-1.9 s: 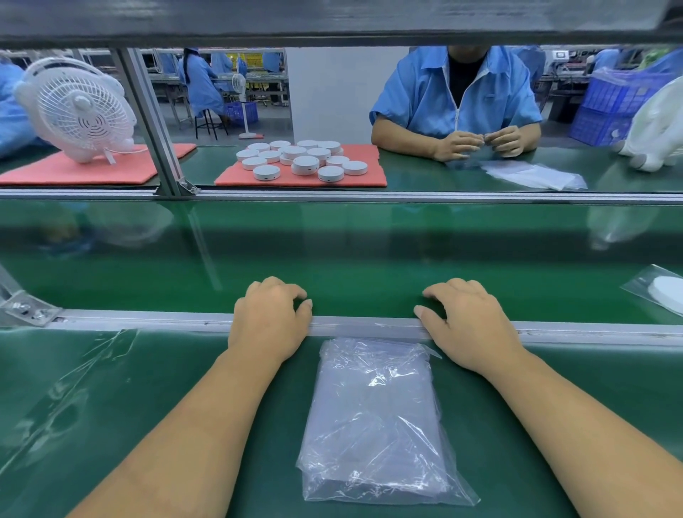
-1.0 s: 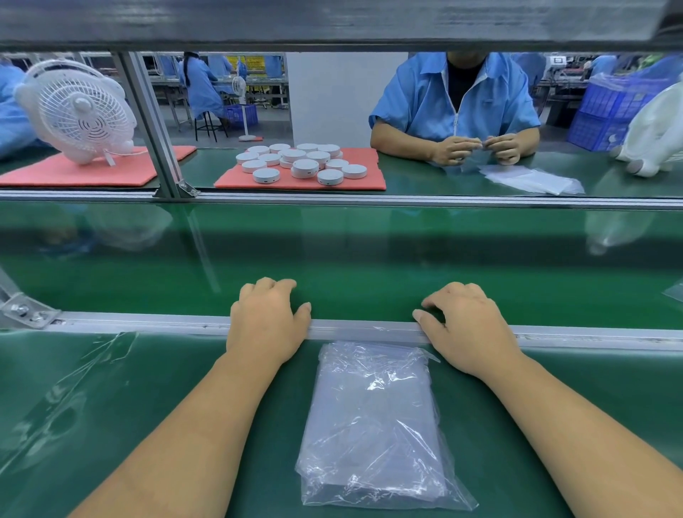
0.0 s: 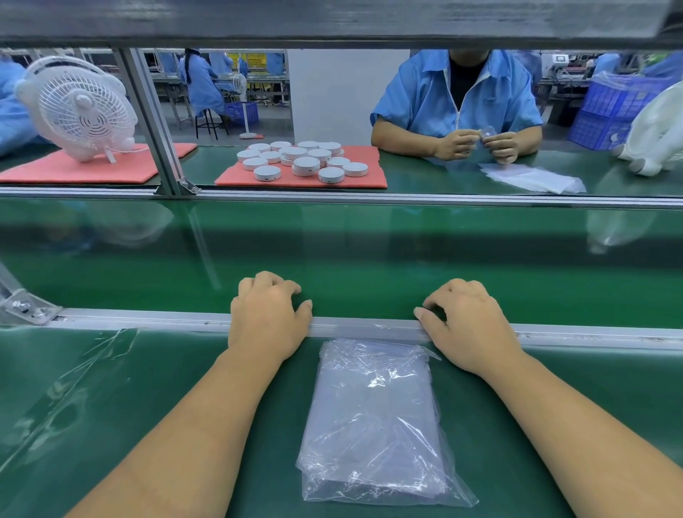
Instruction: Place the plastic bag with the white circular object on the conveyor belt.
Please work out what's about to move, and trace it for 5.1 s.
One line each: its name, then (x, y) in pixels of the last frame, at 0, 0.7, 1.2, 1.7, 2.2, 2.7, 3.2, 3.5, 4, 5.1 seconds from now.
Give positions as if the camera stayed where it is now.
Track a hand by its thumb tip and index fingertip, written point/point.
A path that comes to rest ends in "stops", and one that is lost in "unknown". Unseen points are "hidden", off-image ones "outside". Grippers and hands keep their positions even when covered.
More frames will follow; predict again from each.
left hand: (306, 297)/(295, 285) (306, 297)/(298, 291) (307, 298)/(296, 285) (306, 298)/(294, 282) (306, 297)/(296, 287) (307, 299)/(297, 290) (307, 296)/(291, 273) (306, 297)/(287, 269) (307, 296)/(296, 284) (308, 297)/(288, 267)
right hand: (419, 306)/(425, 305) (419, 306)/(425, 303) (419, 306)/(426, 305) (418, 307)/(426, 310) (420, 306)/(427, 305) (418, 307)/(426, 304) (418, 307)/(424, 287) (420, 307)/(426, 307) (419, 306)/(424, 293) (419, 305)/(431, 280)

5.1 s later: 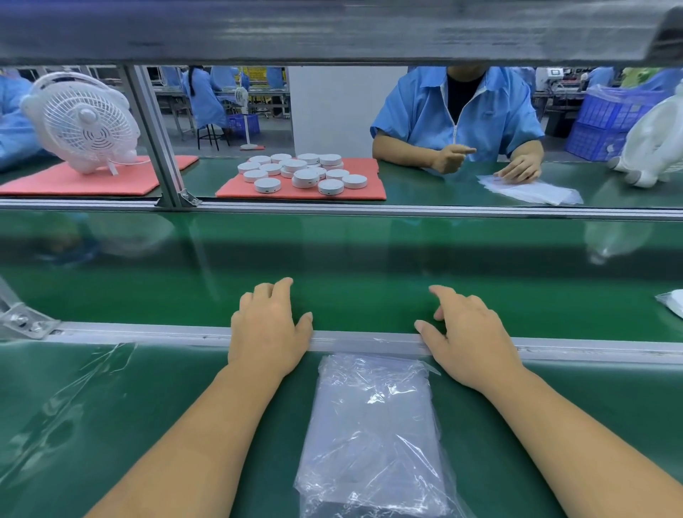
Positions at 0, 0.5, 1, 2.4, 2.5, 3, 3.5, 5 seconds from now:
left hand: (307, 310)/(287, 279) (307, 311)/(294, 300) (306, 312)/(293, 295) (306, 311)/(291, 293) (306, 311)/(291, 289) (306, 311)/(291, 293) (306, 311)/(291, 292) (306, 313)/(296, 296)
right hand: (418, 318)/(430, 292) (418, 319)/(427, 312) stops

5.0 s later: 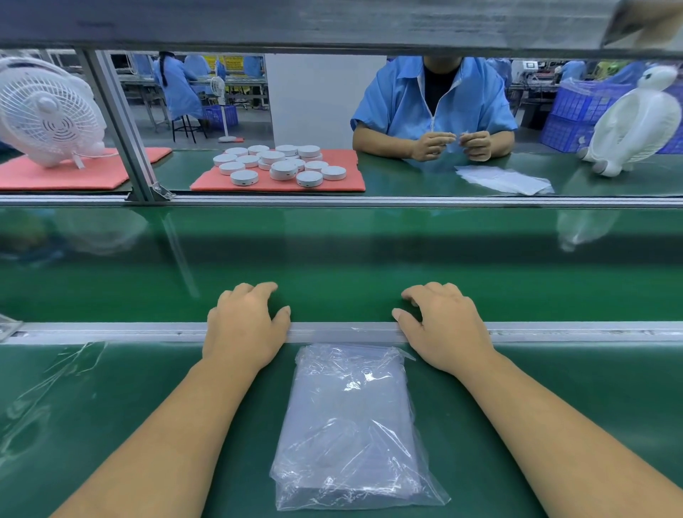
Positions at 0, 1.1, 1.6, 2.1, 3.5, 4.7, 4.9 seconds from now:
right hand: (396, 307)/(404, 299) (395, 307)/(404, 299) (396, 307)/(406, 307) (396, 307)/(404, 303) (397, 307)/(406, 288) (396, 307)/(403, 291) (397, 306)/(409, 276)

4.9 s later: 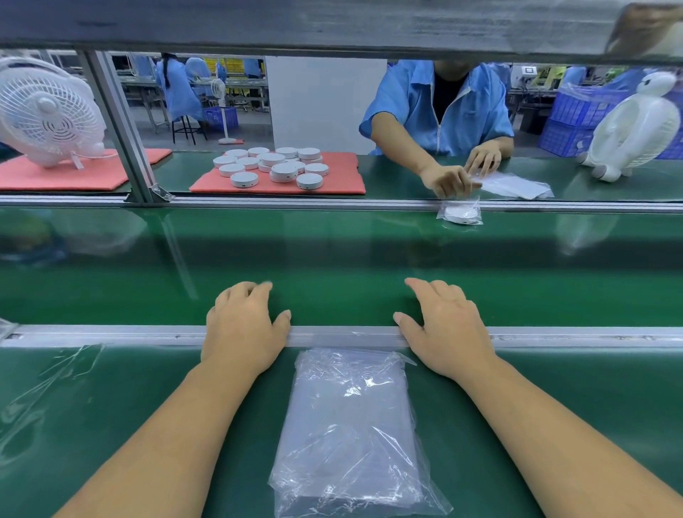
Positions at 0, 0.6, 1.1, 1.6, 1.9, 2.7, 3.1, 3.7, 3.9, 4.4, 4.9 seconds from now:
left hand: (284, 309)/(267, 287) (285, 309)/(261, 273) (286, 310)/(267, 279) (285, 308)/(264, 278) (286, 309)/(262, 276) (286, 308)/(276, 292) (297, 311)/(280, 297) (292, 309)/(278, 294) (292, 308)/(279, 294) (292, 310)/(281, 299) (295, 308)/(288, 301)
right hand: (398, 310)/(409, 280) (398, 310)/(408, 292) (400, 308)/(411, 281) (400, 310)/(409, 291) (400, 309)/(409, 290) (402, 309)/(410, 287) (402, 309)/(409, 291) (401, 310)/(406, 304) (410, 307)/(407, 313) (377, 336)/(379, 336) (370, 344)/(378, 338)

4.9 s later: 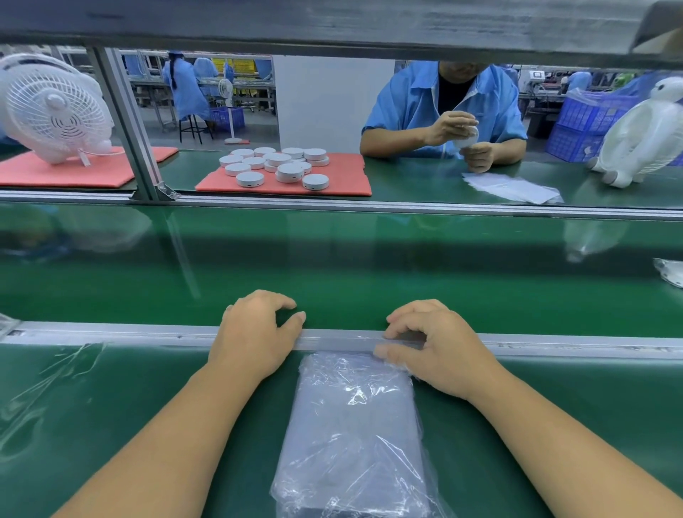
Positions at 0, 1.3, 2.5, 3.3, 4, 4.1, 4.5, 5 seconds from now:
left hand: (299, 310)/(292, 303) (334, 349)/(341, 319) (344, 332)/(338, 325) (339, 333)/(334, 316) (334, 330)/(334, 311) (333, 328)/(334, 311) (340, 334)/(346, 312) (344, 345)/(348, 323)
right hand: (375, 350)/(384, 343) (375, 357)/(376, 319) (385, 326)/(391, 333) (379, 337)/(385, 331) (382, 332)/(385, 322) (383, 332)/(384, 314) (386, 333)/(381, 319) (364, 362)/(367, 357)

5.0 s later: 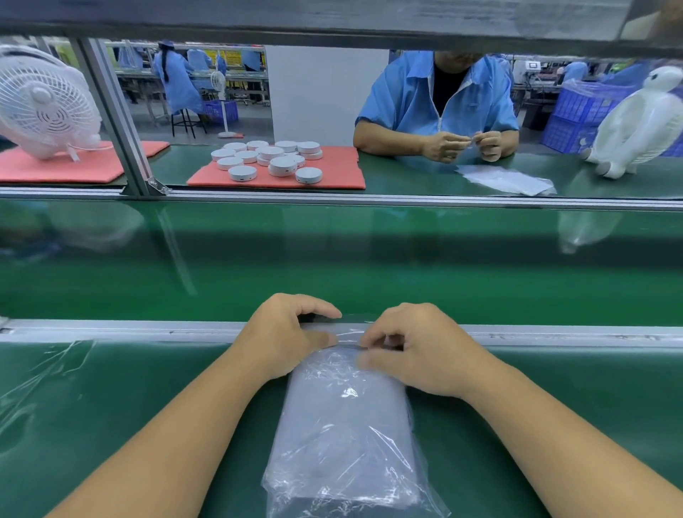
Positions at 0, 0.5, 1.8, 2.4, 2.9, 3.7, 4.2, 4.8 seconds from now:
left hand: (336, 339)/(340, 316) (335, 333)/(337, 312) (333, 332)/(339, 322) (334, 327)/(340, 324) (337, 305)/(341, 314) (342, 319)/(343, 326) (336, 318)/(340, 322) (342, 335)/(346, 335)
right hand: (355, 355)/(359, 350) (359, 365)/(365, 356) (362, 355)/(365, 350) (366, 347)/(375, 348) (384, 333)/(380, 329) (368, 331)/(368, 313) (371, 334)/(372, 310) (348, 386)/(364, 377)

